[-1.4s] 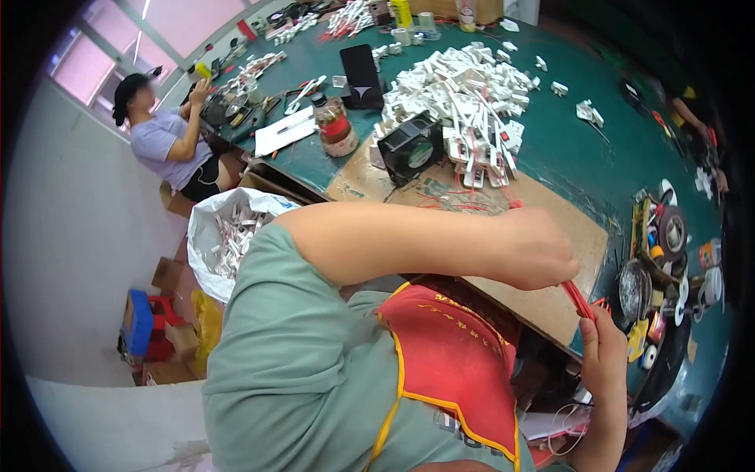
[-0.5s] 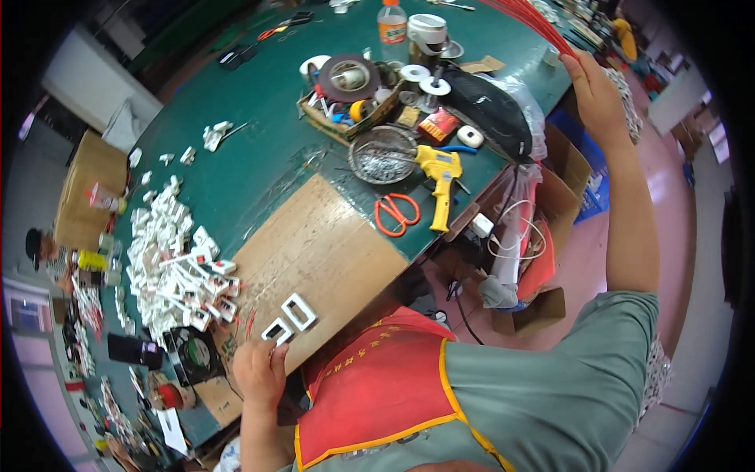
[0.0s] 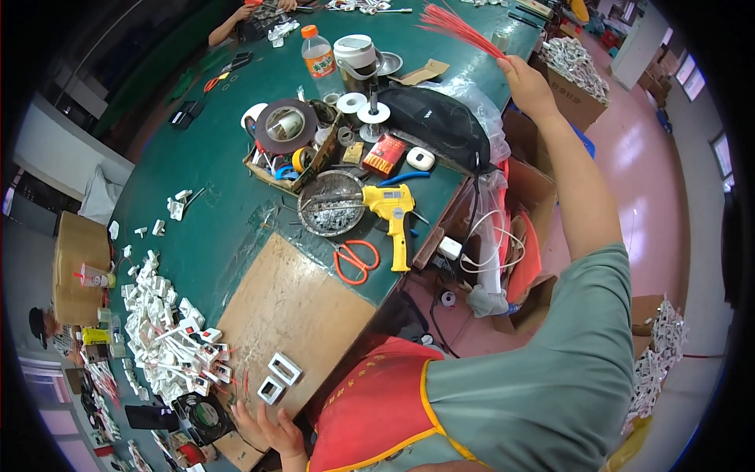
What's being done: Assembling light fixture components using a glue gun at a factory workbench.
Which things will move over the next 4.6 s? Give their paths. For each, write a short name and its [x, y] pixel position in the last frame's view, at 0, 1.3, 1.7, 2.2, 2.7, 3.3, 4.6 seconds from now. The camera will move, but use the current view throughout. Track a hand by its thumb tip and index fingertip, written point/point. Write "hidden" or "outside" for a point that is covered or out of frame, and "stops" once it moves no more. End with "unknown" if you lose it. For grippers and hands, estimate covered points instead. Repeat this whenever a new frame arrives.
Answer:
bundle of red wires: [466, 32] [196, 83] [168, 142] [171, 226] [201, 193] [212, 171] [249, 135]
right hand: [500, 61]/[502, 65] [283, 50]/[289, 45] [224, 106]/[238, 97] [219, 182]/[224, 173] [256, 149]/[259, 143] [268, 123]/[264, 120] [315, 97]/[316, 96]

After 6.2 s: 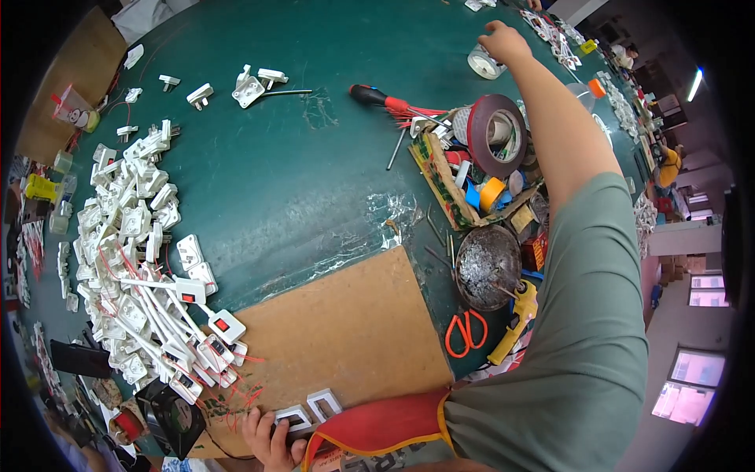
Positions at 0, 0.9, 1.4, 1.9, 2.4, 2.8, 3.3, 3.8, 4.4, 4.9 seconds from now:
red and black screwdriver: [389, 103] [389, 103] [380, 95] [442, 61] [457, 104] [447, 135] stops
small clear plastic container: [486, 61] [454, 76] [438, 87] stops
white switch housing with tube and wires: hidden hidden hidden hidden hidden hidden hidden hidden [149, 373] [153, 323]
left hand: [294, 435]/[282, 424] [306, 445]/[279, 424] [306, 442]/[279, 422] [304, 439]/[278, 421] [312, 421]/[286, 411] [304, 417]/[284, 410] [295, 421]/[281, 414] [242, 402]/[234, 402] [152, 371]/[142, 361] [149, 304]/[142, 307]
right hand: [477, 37]/[487, 25] [456, 71]/[439, 51] [386, 106]/[393, 92] [435, 88]/[444, 84] [459, 106]/[486, 107] [543, 219]/[542, 188] [554, 313]/[550, 309] [533, 297]/[528, 300] [532, 289]/[525, 299] [526, 327]/[516, 321]

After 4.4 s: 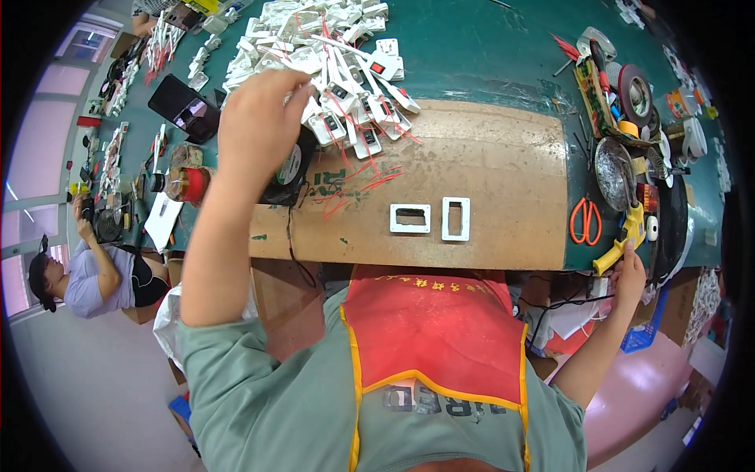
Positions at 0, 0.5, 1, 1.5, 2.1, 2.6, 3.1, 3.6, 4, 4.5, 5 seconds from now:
white switch housing with tube and wires: [301, 94] [308, 91] [403, 207] [414, 213] stops
white plastic plug base: hidden hidden hidden hidden hidden hidden hidden [509, 91] [517, 134] [500, 187] [469, 227]
white plastic plug base: hidden hidden hidden hidden hidden hidden hidden [491, 91] [493, 126] [494, 140] [494, 140]
white plastic plug base: hidden hidden hidden hidden hidden hidden hidden [511, 117] [511, 146] [517, 160] [517, 160]
white plastic plug base: hidden hidden hidden hidden hidden hidden hidden [509, 81] [514, 103] stops
white plastic plug base: hidden hidden hidden hidden hidden hidden [382, 33] [463, 56] stops
white plastic plug base: hidden hidden hidden hidden hidden hidden [375, 20] [432, 47] stops
left hand: [309, 91]/[302, 82] [319, 70]/[304, 76] [389, 142]/[382, 139] [418, 189]/[416, 184] [387, 212]/[377, 182] [390, 220]/[383, 200] [389, 211]/[383, 190] [383, 209]/[378, 189] [388, 226]/[384, 213] [396, 246]/[394, 233] [395, 242]/[391, 229]
right hand: [630, 242]/[619, 254] [626, 254]/[617, 250] [549, 238]/[546, 237] [505, 175]/[507, 172] [395, 43]/[407, 38] [375, 33]/[359, 4] [396, 47]/[390, 18] [494, 105]/[496, 71] [521, 149]/[530, 127] [508, 209]/[507, 185] [472, 252]/[467, 227]

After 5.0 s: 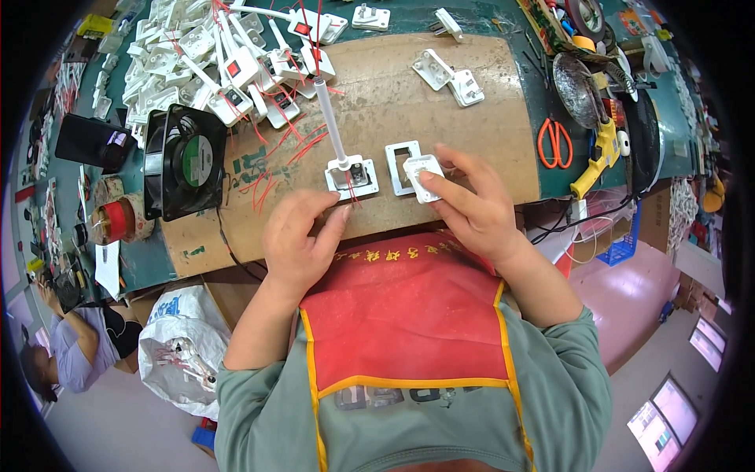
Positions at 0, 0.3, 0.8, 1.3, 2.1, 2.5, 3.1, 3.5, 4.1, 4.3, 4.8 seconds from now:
white switch housing with tube and wires: [350, 175] [350, 175] [350, 175] [350, 175] [354, 173] [342, 175] [341, 164] [337, 166] stops
white plastic plug base: [425, 177] [406, 175] [392, 172] [394, 168] [406, 174] stops
yellow soldering gun: [605, 146] [605, 146] [605, 146] [605, 146] [605, 146] [595, 144] [639, 168] [595, 189] [542, 212] stops
left hand: [343, 214]/[333, 200] [344, 211]/[335, 198] [345, 207]/[338, 197] [349, 216]/[348, 205] [347, 219]/[356, 207] [338, 202]/[337, 195] [373, 185]/[380, 171] [379, 181]/[385, 171] stops
right hand: [433, 202]/[422, 176] [427, 199]/[418, 176] [413, 194]/[410, 181] [417, 192]/[398, 175] [587, 158]/[591, 143] [594, 164]/[596, 177] [607, 177]/[615, 170] [572, 226]/[554, 174] [528, 258]/[508, 207] [525, 256]/[505, 209] [527, 254]/[505, 220]

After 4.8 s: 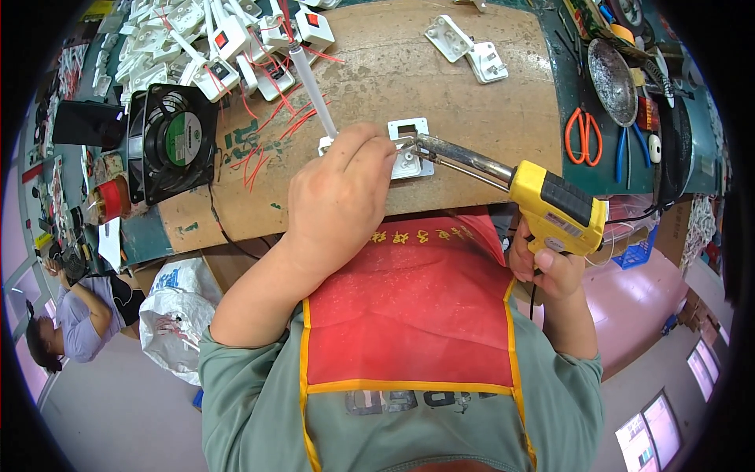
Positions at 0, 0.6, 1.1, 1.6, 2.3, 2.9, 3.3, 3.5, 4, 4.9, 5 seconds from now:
white switch housing with tube and wires: [329, 144] [330, 145] [328, 146] [323, 145] [328, 143] [347, 152] [348, 147] stops
yellow soldering gun: [558, 211] [559, 213] [557, 214] [678, 201] [661, 195] [592, 212] [560, 235] [534, 248] [502, 249] stops
left hand: [385, 162]/[387, 151] [387, 161]/[386, 152] [385, 161]/[387, 152] [382, 162]/[383, 152] [388, 160]/[387, 153] [334, 205]/[345, 189] [345, 190]/[356, 180] [343, 177]/[344, 168] [346, 169]/[345, 162] stops
right hand: [540, 259]/[520, 216] [542, 259]/[522, 212] [539, 260]/[519, 207] [618, 235]/[597, 160] [619, 200]/[611, 158] [569, 229]/[550, 161] [548, 253]/[530, 176] [516, 268]/[511, 235] [476, 275]/[490, 265] stops

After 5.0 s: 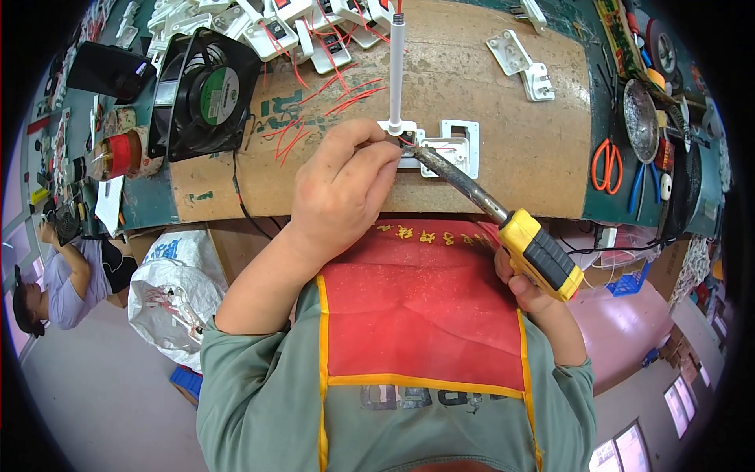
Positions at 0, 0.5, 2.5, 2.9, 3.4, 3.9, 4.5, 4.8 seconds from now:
yellow soldering gun: [541, 255] [551, 258] [612, 197] [611, 197] [598, 211] [540, 268] [532, 259] [531, 258]
short red wire: hidden [293, 142] [302, 135] [313, 128] [364, 140] [404, 158] stops
left hand: [390, 159]/[394, 151] [390, 159]/[394, 152] [292, 143]/[285, 143] [302, 135]/[300, 125] [348, 150]/[345, 142] [391, 170]/[388, 162] [390, 165]/[387, 159] unknown
right hand: [498, 281]/[507, 273] [508, 283]/[510, 272] [589, 220]/[573, 166] [587, 221]/[571, 166] [569, 240]/[556, 180] [495, 287]/[508, 281] [490, 280]/[501, 278] [489, 280]/[501, 276]

